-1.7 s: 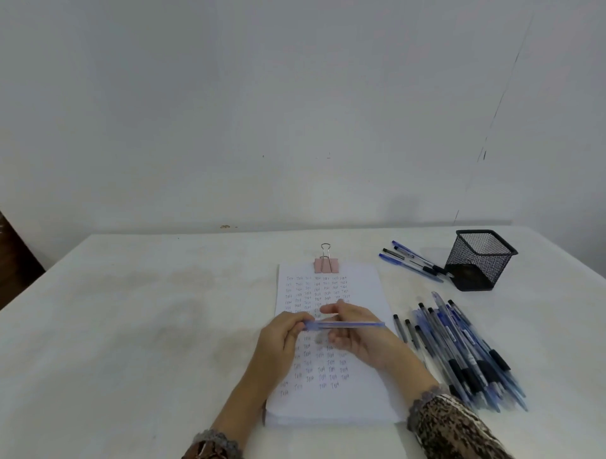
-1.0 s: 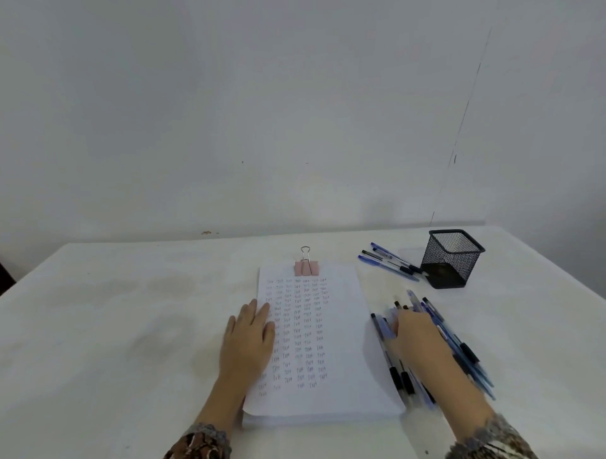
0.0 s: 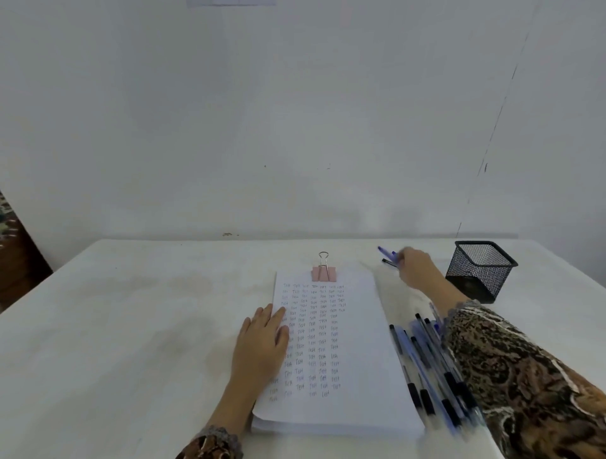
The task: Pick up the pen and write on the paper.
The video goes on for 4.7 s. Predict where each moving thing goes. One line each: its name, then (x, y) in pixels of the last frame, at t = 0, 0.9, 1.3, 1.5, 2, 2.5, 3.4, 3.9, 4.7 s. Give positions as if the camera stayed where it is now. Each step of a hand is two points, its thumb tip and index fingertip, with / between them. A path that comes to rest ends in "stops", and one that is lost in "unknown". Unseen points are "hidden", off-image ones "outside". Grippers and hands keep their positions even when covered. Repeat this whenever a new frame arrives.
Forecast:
blue ballpoint pen: (395, 259) (370, 276) (366, 284) (374, 293) (364, 291) (368, 291) (372, 292) (356, 309) (412, 342)
right hand: (403, 260)/(396, 261) (399, 270)/(365, 268) (346, 285)/(356, 283) (353, 300)/(371, 297) (346, 305)/(361, 300) (349, 304)/(363, 301) (353, 302)/(366, 301) (362, 285)/(348, 286) (402, 314)/(409, 323)

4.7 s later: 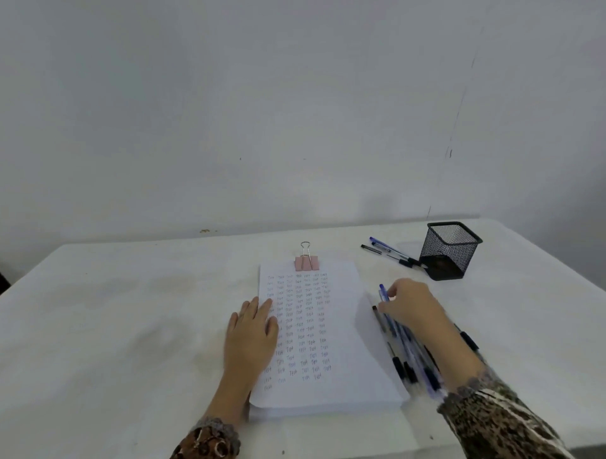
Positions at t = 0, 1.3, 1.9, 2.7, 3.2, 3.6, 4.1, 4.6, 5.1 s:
blue ballpoint pen: (394, 320) (397, 337) hidden hidden hidden hidden hidden hidden hidden
clear pen with black grip: (389, 256) (383, 252) (352, 283) (351, 274) (356, 284) (357, 283) (360, 283) stops
right hand: (384, 294)/(391, 302) (392, 250)/(391, 250) (383, 263)/(362, 285) (332, 281)/(341, 274) (335, 293)/(352, 283) (336, 293)/(352, 287) (339, 292)/(356, 288) (341, 291)/(356, 286) (370, 257)/(356, 269)

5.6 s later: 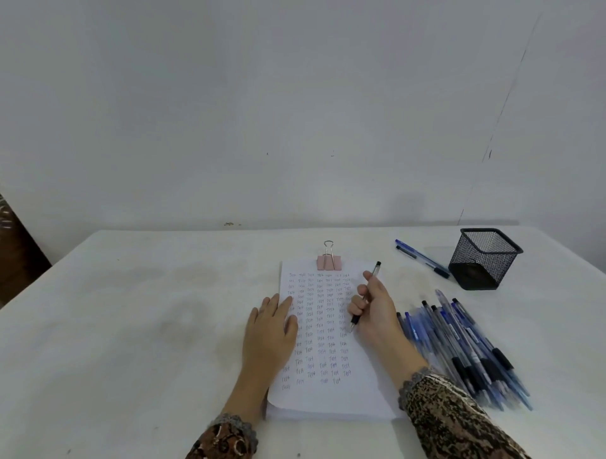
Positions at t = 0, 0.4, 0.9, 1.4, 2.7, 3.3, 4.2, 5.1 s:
clear pen with black grip: (366, 294) (400, 291) (420, 324) (421, 333) hidden hidden hidden hidden
dark grey pen with black grip: (423, 262) (423, 262) (423, 262) (414, 258) (383, 283) (389, 294) stops
right hand: (370, 280)/(362, 276) (397, 283)/(396, 287) (417, 294)/(422, 293) (426, 265)/(421, 259) (397, 262)/(367, 258) (362, 304)/(382, 302) (360, 302)/(376, 299) (365, 301)/(382, 299)

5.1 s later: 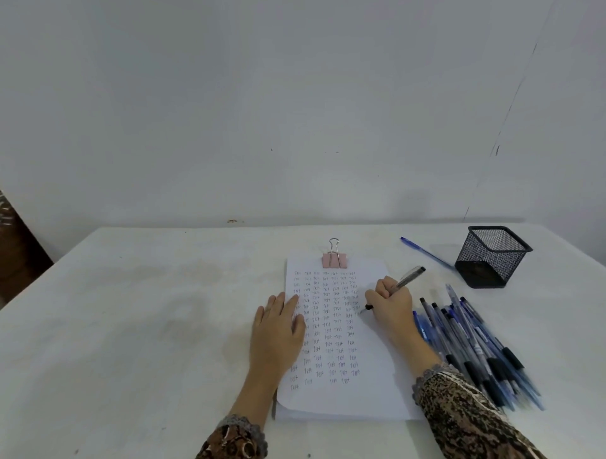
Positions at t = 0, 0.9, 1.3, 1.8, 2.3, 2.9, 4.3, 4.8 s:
dark grey pen with black grip: (394, 289) (376, 295) (397, 280) (420, 329) (422, 332) (422, 332) hidden hidden
blue capped ballpoint pen: (428, 254) (428, 254) (428, 254) (428, 254) (428, 252) (423, 254) (395, 279) (389, 294)
right hand: (372, 299)/(390, 297) (385, 277)/(376, 279) (399, 263)/(388, 271) (422, 311)/(429, 303) (434, 260)/(428, 257) (431, 256)/(429, 254) (407, 261)/(374, 266) (367, 306)/(387, 300)

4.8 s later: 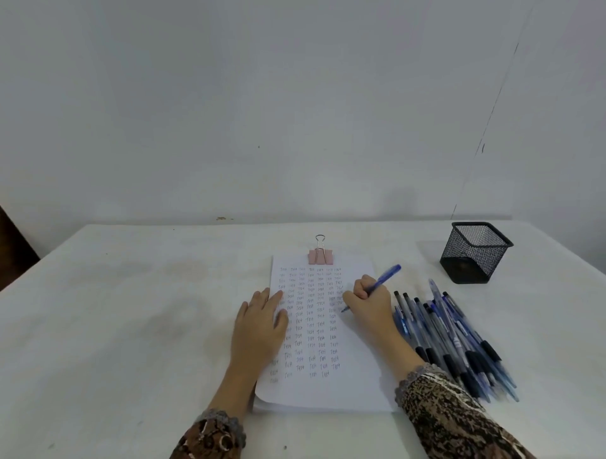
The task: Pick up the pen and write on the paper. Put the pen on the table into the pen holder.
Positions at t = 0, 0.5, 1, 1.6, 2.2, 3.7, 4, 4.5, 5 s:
paper stack with pink binder clip: (327, 328) (327, 328) (327, 328) (327, 328) (327, 328) (327, 328) (324, 327) (315, 324) (283, 306)
left hand: (281, 308)/(278, 287) (282, 310)/(279, 287) (282, 308)/(279, 287) (282, 308)/(279, 287) (282, 310)/(279, 286) (276, 310)/(274, 290) (277, 316)/(269, 291) (264, 316)/(261, 291) (235, 306)/(234, 287)
right hand: (350, 301)/(368, 295) (346, 301)/(365, 298) (350, 299)/(366, 299) (352, 298)/(367, 297) (365, 272)/(350, 274) (365, 342)/(356, 348) (353, 331)/(349, 344) (342, 365)/(338, 349) (311, 342)/(310, 342)

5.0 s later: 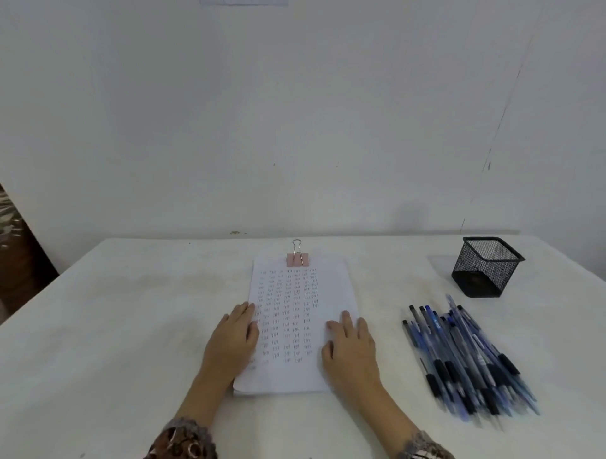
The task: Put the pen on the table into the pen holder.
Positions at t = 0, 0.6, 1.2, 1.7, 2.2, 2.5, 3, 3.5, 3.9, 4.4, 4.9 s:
black mesh pen holder: (486, 267) (486, 267) (444, 255) (394, 269) (387, 270) (389, 271) (393, 273) (394, 274) (394, 274) (395, 274) (399, 275)
bunch of blue and black pens: (464, 360) (464, 360) (464, 360) (464, 360) (464, 360) (480, 353) (483, 358) (484, 360) (486, 357) (487, 357) (492, 353)
left hand: (254, 318)/(252, 299) (255, 318)/(255, 298) (264, 322)/(269, 300) (370, 306)/(354, 280) (397, 286)/(380, 258) (403, 287)/(381, 259) (402, 287)/(385, 260) (404, 289)/(384, 260) (403, 289)/(383, 261) (402, 290)/(387, 262) (418, 284)/(391, 254)
right hand: (330, 354)/(327, 355) (423, 278)/(422, 262) (429, 259)/(462, 246) (374, 278)/(408, 259) (449, 323)/(478, 309) (447, 334)/(477, 301) (457, 342)/(473, 336) (450, 343)/(474, 319) (448, 331)/(467, 305) (449, 344)/(469, 332) (448, 336)/(475, 330)

